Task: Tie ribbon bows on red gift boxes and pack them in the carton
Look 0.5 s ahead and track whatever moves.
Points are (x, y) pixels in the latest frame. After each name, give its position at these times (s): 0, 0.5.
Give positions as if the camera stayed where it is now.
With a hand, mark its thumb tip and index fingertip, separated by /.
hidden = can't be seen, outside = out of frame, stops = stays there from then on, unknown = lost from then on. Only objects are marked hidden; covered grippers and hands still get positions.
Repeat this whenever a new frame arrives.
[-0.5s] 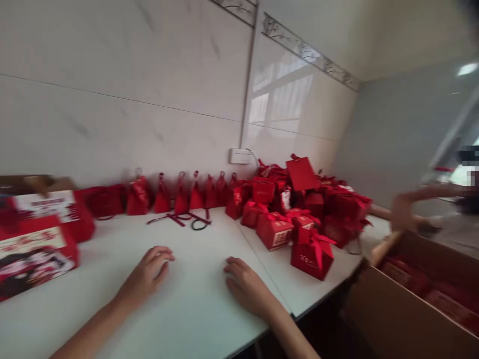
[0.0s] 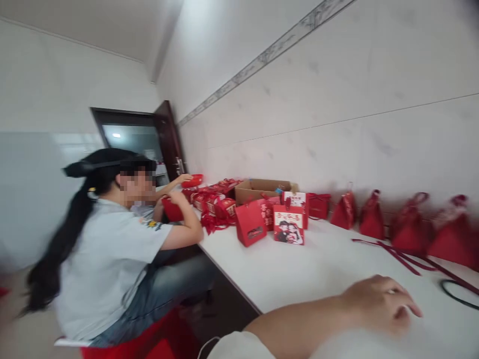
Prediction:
left hand: (403, 310)/(428, 320) (393, 302)/(410, 309)

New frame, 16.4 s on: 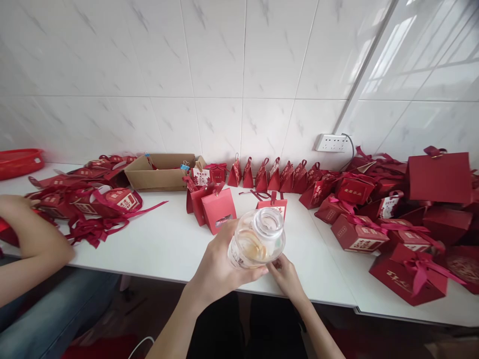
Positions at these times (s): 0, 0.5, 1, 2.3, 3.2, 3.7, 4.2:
clear plastic tea bottle: (256, 239) (262, 251) (266, 273) (254, 323) (276, 288) (270, 326) outside
white bottle cap: hidden hidden (306, 257) (303, 268) (316, 281) (322, 286) hidden
left hand: (263, 267)/(251, 224) (270, 283)/(260, 243) (278, 296)/(266, 256) (244, 316)/(274, 332) (271, 301)/(273, 266) (293, 350)/(291, 316) (294, 346)/outside
right hand: (267, 259)/(266, 257) (273, 254)/(272, 248) (306, 258)/(301, 249) (310, 266)/(302, 277) (304, 250)/(307, 265) (314, 278)/(338, 300) (336, 294)/(318, 315)

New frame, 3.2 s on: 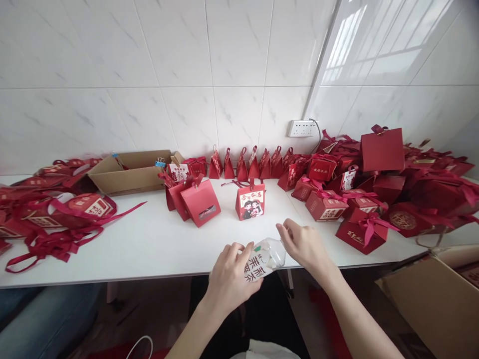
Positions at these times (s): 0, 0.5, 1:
clear plastic tea bottle: (258, 263) (254, 295) (261, 332)
left hand: (255, 275)/(255, 245) (273, 309)/(272, 283) (274, 305)/(280, 319)
right hand: (279, 225)/(283, 238) (288, 248)/(309, 262) (306, 257)/(294, 277)

